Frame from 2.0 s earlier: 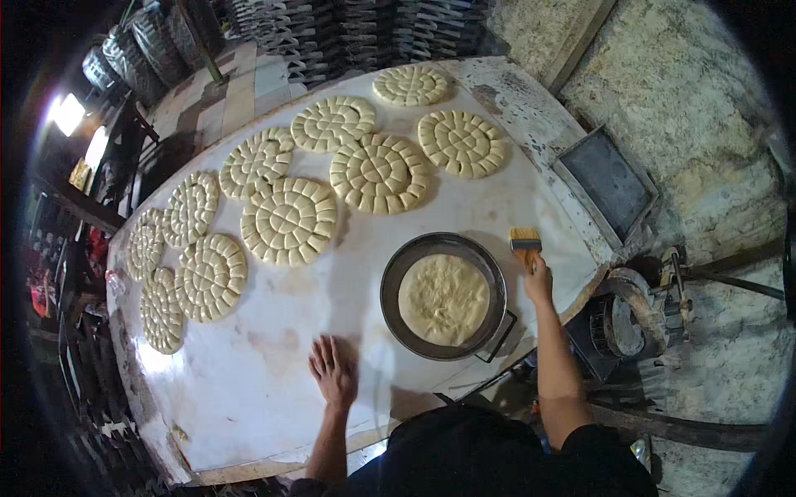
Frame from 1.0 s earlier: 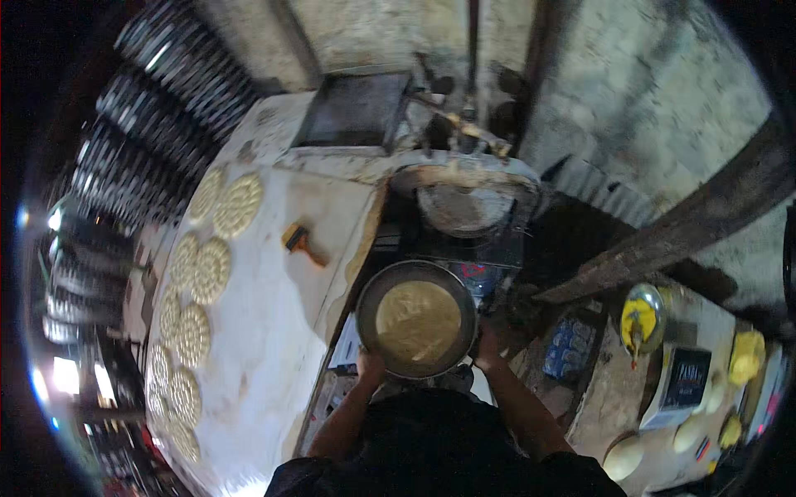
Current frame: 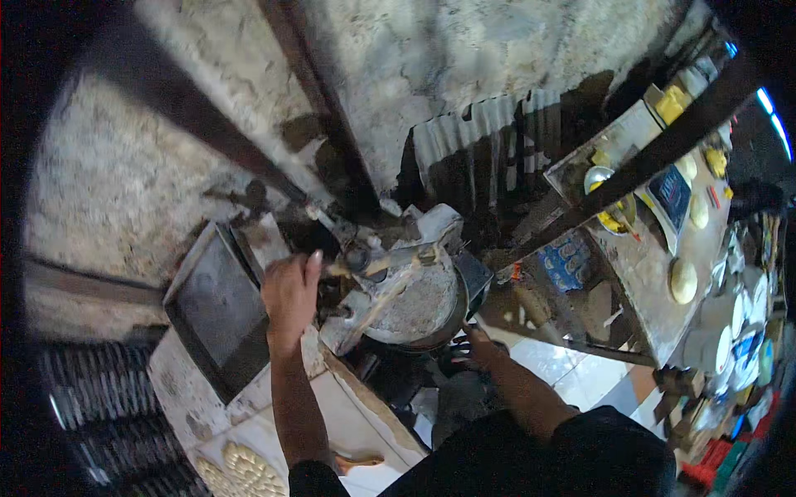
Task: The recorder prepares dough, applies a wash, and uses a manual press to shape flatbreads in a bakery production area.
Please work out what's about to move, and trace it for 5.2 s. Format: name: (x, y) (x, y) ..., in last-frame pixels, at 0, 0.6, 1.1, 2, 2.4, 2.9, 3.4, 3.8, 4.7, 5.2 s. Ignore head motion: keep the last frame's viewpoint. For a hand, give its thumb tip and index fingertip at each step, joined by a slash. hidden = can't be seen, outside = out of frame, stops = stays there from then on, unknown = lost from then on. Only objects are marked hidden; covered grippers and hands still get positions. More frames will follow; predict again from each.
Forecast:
round metal pan with handle: (429, 317) (419, 308) hidden hidden (440, 304) stops
long metal press lever with counterweight: (211, 124) (211, 124) (412, 232) (508, 290) (475, 311) (417, 339) (437, 296) (456, 297) (474, 267) (495, 260)
metal press crossbar handle: (367, 263) (359, 271) (346, 283) (374, 283) (373, 279) (384, 262) (376, 277) (367, 296) stops
left hand: (350, 232)/(342, 236) (340, 308)/(320, 300) (342, 284)/(316, 289) (385, 299)/(363, 294) (365, 286)/(349, 304) (321, 246)/(316, 247) (516, 342)/(514, 346) (522, 355)/(508, 351) (535, 339)/(514, 333) (541, 333)/(522, 331)
right hand: (483, 317)/(480, 320) (459, 317)/(461, 324) unknown

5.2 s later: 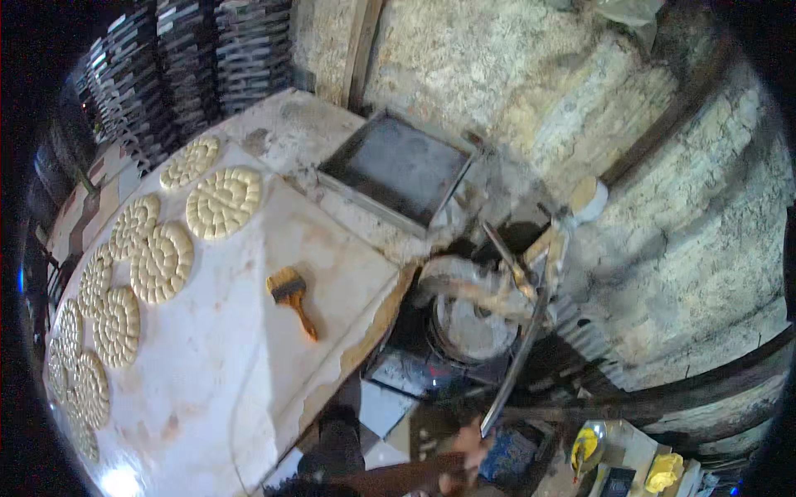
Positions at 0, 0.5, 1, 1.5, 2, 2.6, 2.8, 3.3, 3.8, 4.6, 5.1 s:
round metal pan with handle: (470, 338) (470, 338) (470, 338) (470, 338) (431, 340) (447, 342) (434, 356) (414, 424) (174, 440) (101, 425) (194, 414)
round of dough: hidden hidden hidden hidden hidden hidden (418, 371) (393, 431) (303, 472) outside outside
long metal press lever with counterweight: (519, 354) (571, 296) (619, 191) (582, 192) stops
left hand: (490, 419)/(478, 407) (531, 261)/(529, 258) (503, 252)/(492, 251) (366, 346)/(367, 320) outside (344, 476)/(339, 478) (373, 432)/(370, 429) (362, 434)/(357, 433) (192, 444)/(195, 422) (191, 470)/(195, 458) (178, 450)/(187, 455)
right hand: (441, 450)/(445, 444) (605, 463)/(593, 473) (718, 148)/(723, 160) (634, 267)/(622, 264) (451, 368)/(436, 369) (458, 366)/(439, 364) (472, 381)/(457, 384) (483, 407)/(478, 419) outside (89, 403)/(114, 421) (251, 358)/(272, 358)

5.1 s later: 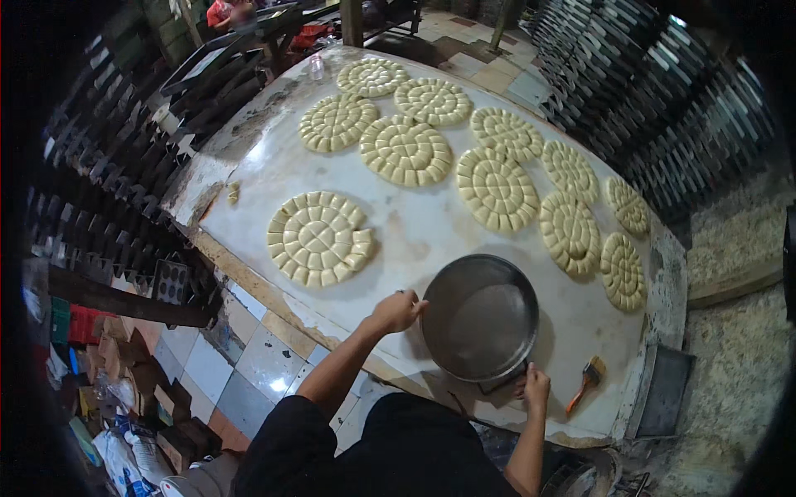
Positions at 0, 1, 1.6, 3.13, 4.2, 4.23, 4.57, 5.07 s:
round metal pan with handle: (479, 318) (487, 320) (487, 320) (498, 332) (499, 348) (502, 349) (501, 352) (498, 357)
pastry brush with orange handle: (587, 383) outside outside (509, 354) (496, 390) (505, 386) (493, 355) (583, 388)
left hand: (433, 303)/(421, 303) (388, 312)/(372, 285) (426, 354)/(421, 337) (442, 348)/(434, 325) (433, 349)/(430, 343) (436, 349)/(433, 343) stops
right hand: (542, 365)/(537, 377) outside outside (517, 359)/(518, 352) (490, 388)/(489, 387) (506, 384)/(506, 383) (484, 371)/(484, 366) (584, 404)/(580, 396)

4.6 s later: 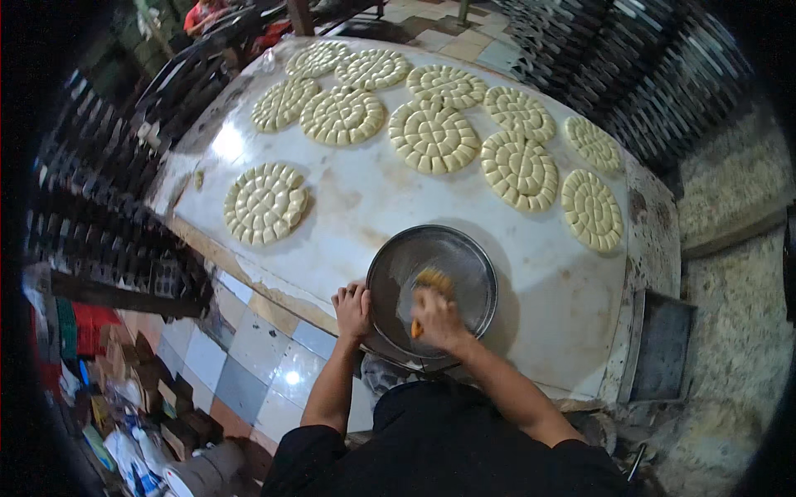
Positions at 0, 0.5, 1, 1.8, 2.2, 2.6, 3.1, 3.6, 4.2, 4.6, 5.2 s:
round metal pan with handle: (432, 293) (432, 302) (480, 295) stops
pastry brush with orange handle: (427, 298) (545, 332) (545, 342) stops
smooth ball of dough: outside outside outside outside outside outside hidden (174, 469) (302, 426) (301, 163) (357, 220)
left hand: (368, 293)/(365, 285) (371, 294)/(373, 288) (413, 295)/(422, 290) (359, 408)/(375, 394) (307, 406)/(319, 398) (312, 451)/(328, 449) (174, 428)/(207, 402) (258, 372)/(265, 313) (337, 334)/(334, 314) (396, 238)/(406, 204) (402, 208)/(408, 207)
right hand: (420, 317)/(420, 312) (550, 353)/(545, 344) (282, 483)/(279, 481) outside outside (321, 479)/(336, 459) (185, 466)/(199, 454) (303, 416)/(343, 376) (351, 319)/(354, 323) (385, 220)/(385, 226) (417, 221)/(421, 216)

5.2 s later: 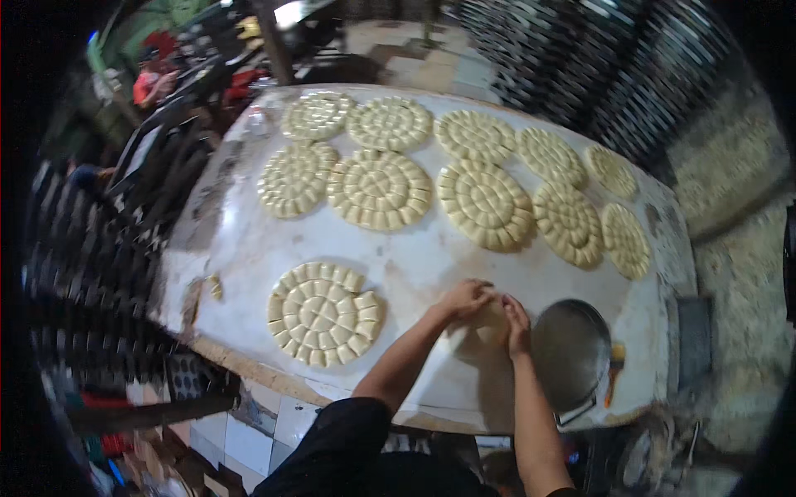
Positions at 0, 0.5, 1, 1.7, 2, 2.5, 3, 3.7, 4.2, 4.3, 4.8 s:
smooth ball of dough: (479, 332) (457, 372) (471, 355) (636, 379) (585, 374) (570, 364) (563, 357) (557, 356) (558, 359) (557, 355) (567, 355)
left hand: (492, 295)/(490, 288) (466, 358)/(453, 341) (445, 330)/(451, 332) (613, 306)/(609, 299) (557, 369)/(551, 358) (568, 380)/(575, 348) (560, 373)/(567, 339) (550, 362)/(557, 332) (545, 369)/(550, 341) (542, 369)/(545, 338) (581, 400)/(566, 375)
right hand: (512, 307)/(509, 298) (473, 356)/(469, 346) (509, 334)/(490, 340) (655, 390)/(652, 362) (571, 414)/(581, 391) (563, 376)/(579, 345) (555, 367)/(564, 337) (549, 363)/(556, 332) (552, 363)/(564, 334) (557, 359)/(564, 331) (598, 389)/(612, 383)

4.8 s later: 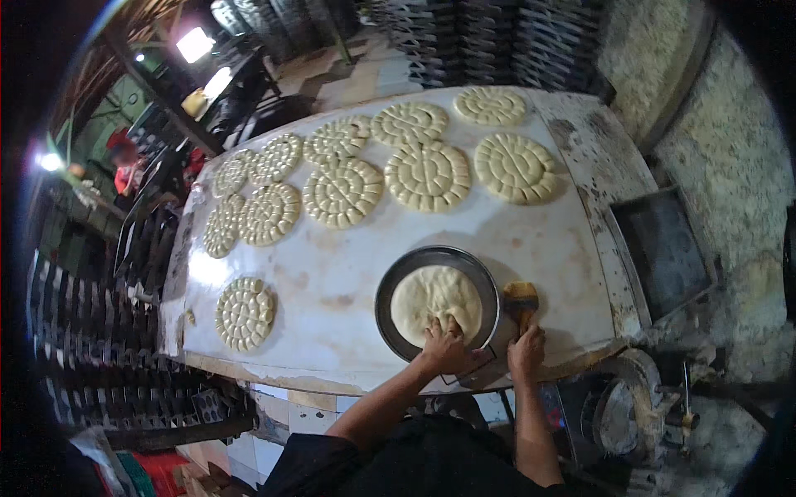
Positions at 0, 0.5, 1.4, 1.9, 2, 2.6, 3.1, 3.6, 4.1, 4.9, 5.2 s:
round metal pan with handle: (438, 306) (438, 306) (438, 306) (438, 306) (438, 306) (438, 306) (438, 306) (443, 297) (460, 410) (550, 446) (571, 409)
pastry brush with orange handle: (521, 307) (460, 299) (415, 320) (450, 338) (456, 334) (458, 288) (478, 343) (553, 329) stops
smooth ball of dough: (437, 306) (437, 307) (437, 307) (437, 307) (437, 307) (437, 307) (439, 310) (442, 300) (458, 418) (554, 446) hidden
metal press crossbar handle: (687, 400) (687, 400) (687, 400) (687, 400) (687, 400) (687, 400) (687, 400) (687, 400) (687, 400) (687, 400) (673, 415)
left hand: (478, 353)/(458, 328) (457, 364)/(455, 339) (418, 416)/(427, 413) (471, 423)/(466, 415) (471, 407)/(461, 400) (458, 369)/(459, 343) (426, 287)/(424, 272) (378, 371)/(379, 367) (414, 394)/(407, 391) (581, 425)/(574, 414) (674, 403)/(679, 376)
right hand: (518, 338)/(536, 327) (464, 319)/(472, 299) (424, 335)/(425, 312) (458, 350)/(457, 338) (465, 349)/(463, 337) (462, 307)/(468, 294) (481, 352)/(476, 353) (487, 343)/(489, 343) (490, 471)/(482, 475) (505, 480)/(506, 473) (550, 447)/(541, 435)

